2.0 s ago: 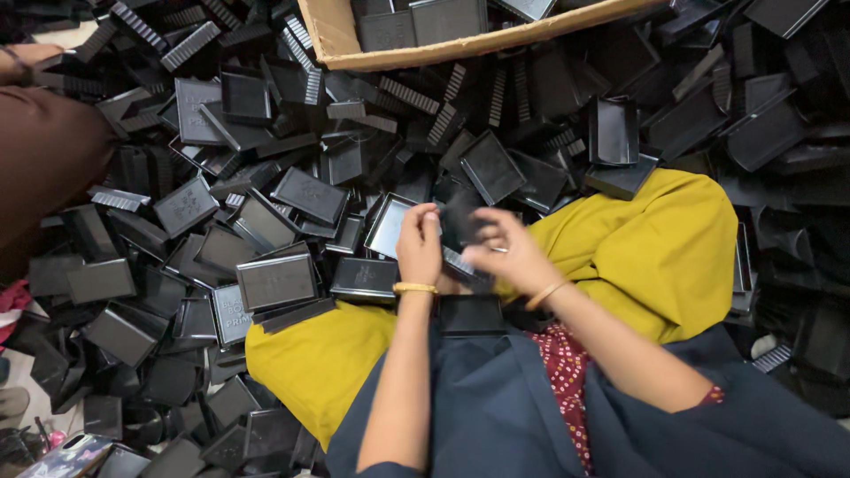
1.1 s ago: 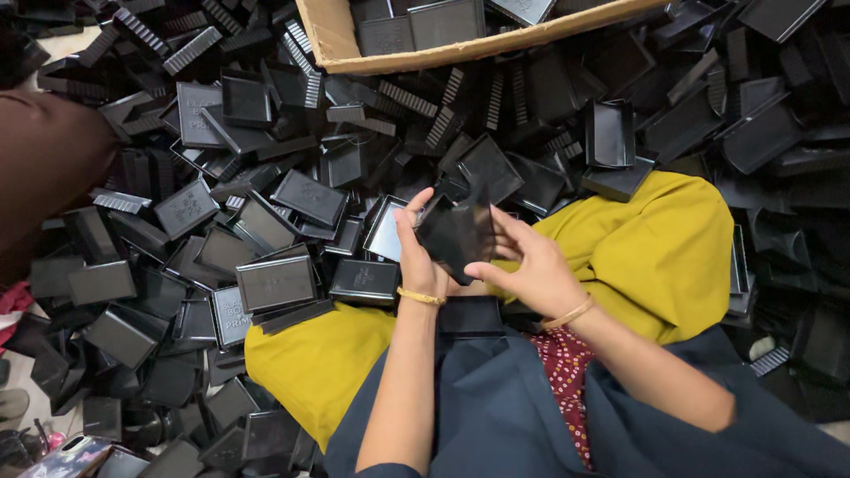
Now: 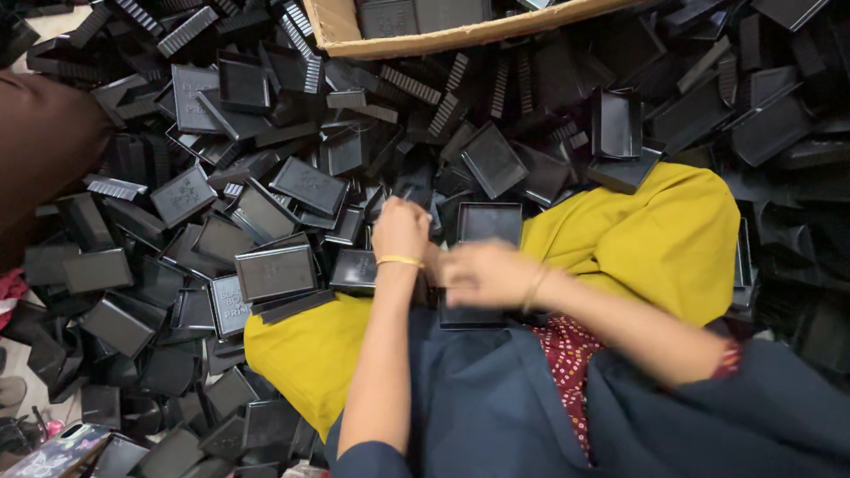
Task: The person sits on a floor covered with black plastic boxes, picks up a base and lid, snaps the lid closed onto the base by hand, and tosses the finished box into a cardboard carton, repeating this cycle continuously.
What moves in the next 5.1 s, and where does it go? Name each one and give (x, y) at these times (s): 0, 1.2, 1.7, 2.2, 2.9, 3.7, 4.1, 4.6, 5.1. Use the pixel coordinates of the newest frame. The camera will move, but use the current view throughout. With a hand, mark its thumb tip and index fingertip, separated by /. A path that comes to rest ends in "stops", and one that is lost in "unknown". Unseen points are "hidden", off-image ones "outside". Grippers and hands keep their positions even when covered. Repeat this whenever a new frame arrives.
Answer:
glossy black plastic box base: (409, 206) (440, 258) (532, 2) hidden hidden hidden hidden hidden hidden
black plastic box lid: (471, 311) (446, 251) (531, 2) hidden hidden hidden hidden hidden hidden
black plastic box: (353, 270) (353, 270) (371, 266) (432, 233) (436, 262) hidden hidden hidden hidden
black plastic box lid: (489, 223) (489, 223) (489, 223) (489, 223) (489, 223) (474, 227) (475, 210) (439, 237) (433, 233)
black plastic box base: hidden hidden hidden hidden hidden (420, 262) (408, 251) (428, 238) (432, 236)
left hand: (425, 216)/(418, 214) (391, 201)/(424, 221) (389, 284)/(389, 233) (391, 209)/(418, 192) (394, 200)/(416, 218) (429, 254)/(417, 251) (374, 229)/(394, 207) (385, 217)/(399, 198) (381, 202)/(400, 206)
right hand: (454, 292)/(442, 262) (461, 274)/(457, 261) (555, 93)/(515, 101) (449, 257)/(456, 204) (454, 273)/(440, 249) (459, 209)/(452, 172) (486, 198)/(501, 179) (449, 272)/(447, 238) (454, 236)/(465, 221)

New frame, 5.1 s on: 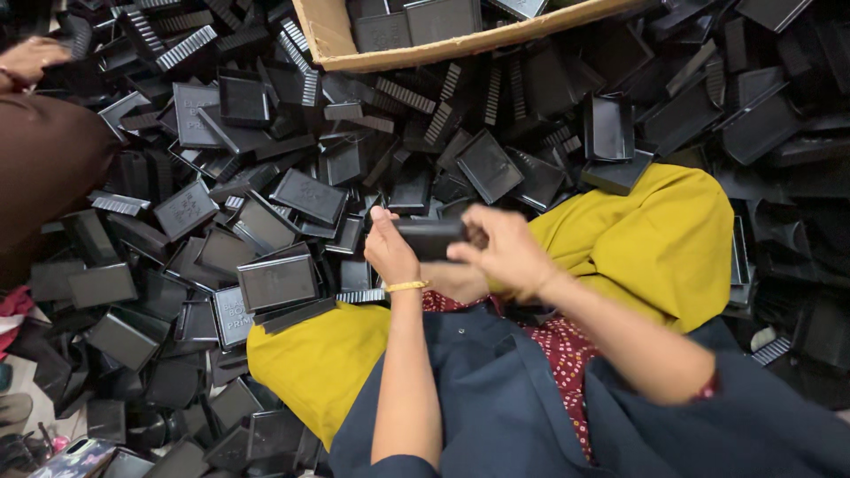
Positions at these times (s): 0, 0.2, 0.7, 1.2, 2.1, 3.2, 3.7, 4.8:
black plastic box lid: (432, 239) (484, 25) hidden hidden hidden hidden hidden hidden
black plastic box base: (432, 242) (485, 30) hidden hidden hidden hidden hidden hidden
black plastic box lid: (489, 169) (489, 169) (480, 177) (449, 237) (446, 230) hidden hidden hidden
black plastic box base: hidden hidden (420, 239) (436, 238) (446, 232) hidden hidden hidden
black plastic box base: hidden hidden hidden hidden hidden (396, 242) (443, 237) (448, 246)
black plastic box lid: hidden hidden hidden hidden hidden (459, 177) (477, 193) (451, 238)
left hand: (381, 210)/(400, 214) (435, 212)/(415, 201) (416, 229)/(398, 200) (391, 215)/(391, 204) (405, 198)/(413, 211) (370, 236)/(376, 205) (399, 207)/(420, 204) (401, 209)/(410, 216)
right hand: (453, 241)/(464, 226) (531, 90)/(525, 81) (493, 195)/(497, 183) (453, 268)/(456, 225) (462, 230)/(485, 220) (470, 185)/(471, 170) (472, 184)/(483, 163) (468, 258)/(455, 234)

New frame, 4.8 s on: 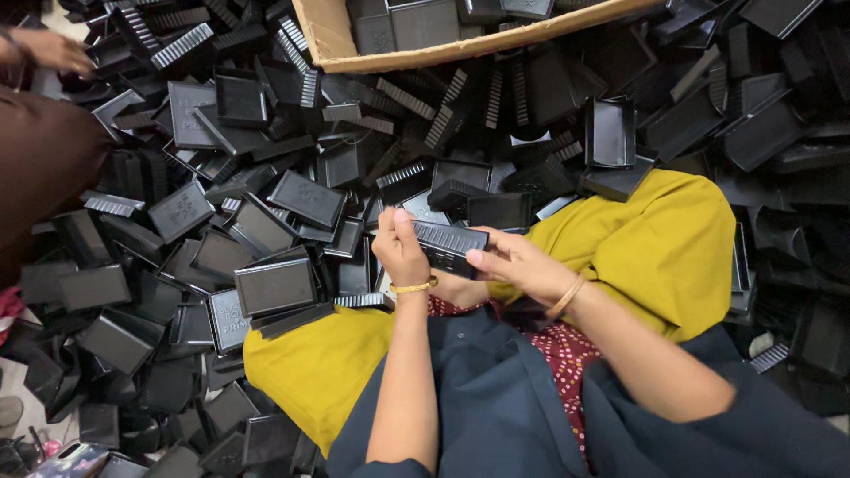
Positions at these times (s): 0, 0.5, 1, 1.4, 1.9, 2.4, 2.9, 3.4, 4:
black plastic box base: (448, 250) (452, 237) (455, 228) (468, 248) (463, 261) (516, 6) hidden hidden hidden
black plastic box lid: (450, 242) (456, 234) (470, 222) (470, 245) (466, 256) (516, 6) hidden hidden hidden
black plastic box base: (498, 212) (498, 212) (498, 212) (498, 212) (498, 212) (498, 212) (444, 213) (468, 237) (473, 264)
black plastic box lid: hidden hidden hidden hidden hidden hidden (606, 190) (495, 222) (477, 258)
left hand: (399, 212)/(409, 219) (431, 215)/(406, 199) (426, 211)/(409, 198) (434, 213)/(459, 208) (424, 214)/(441, 224) (423, 219)/(421, 210) (416, 223)/(409, 200) (424, 208)/(458, 187) (434, 208)/(450, 217)
right hand: (467, 262)/(455, 237) (473, 256)/(463, 228) (489, 258)/(493, 208) (489, 272)/(475, 238) (489, 280)/(469, 263) (548, 78)/(535, 72) (617, 203)/(617, 171) (503, 257)/(512, 211) (497, 270)/(486, 259)

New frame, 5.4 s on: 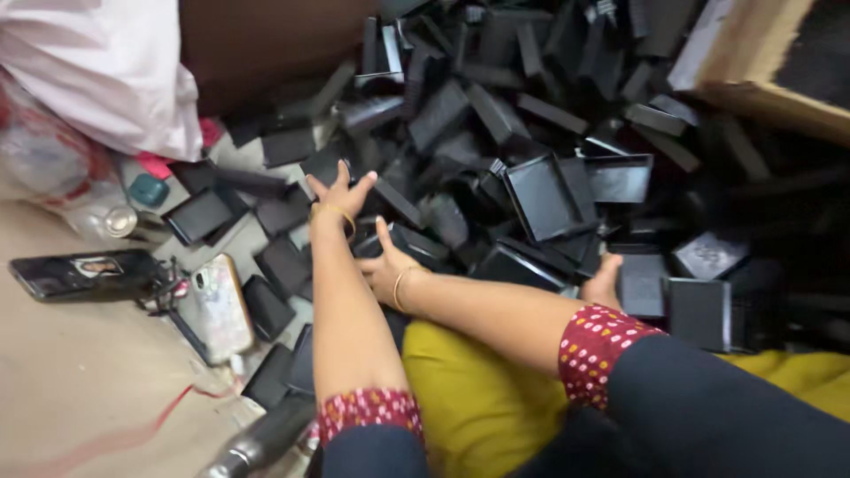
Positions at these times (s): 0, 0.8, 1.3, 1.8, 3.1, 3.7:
phone in floral case: (222, 308) (222, 308) (209, 297) (148, 354) (161, 347) (161, 347)
red charging cable: (146, 428) (146, 428) outside outside (24, 369) hidden
left hand: (373, 171)/(343, 154) (415, 200)/(420, 174) (209, 322)/(181, 290) (232, 306)/(212, 291) (336, 267)/(328, 251) (488, 232)/(483, 200)
right hand: (382, 308)/(364, 293) (640, 274)/(643, 246) unknown

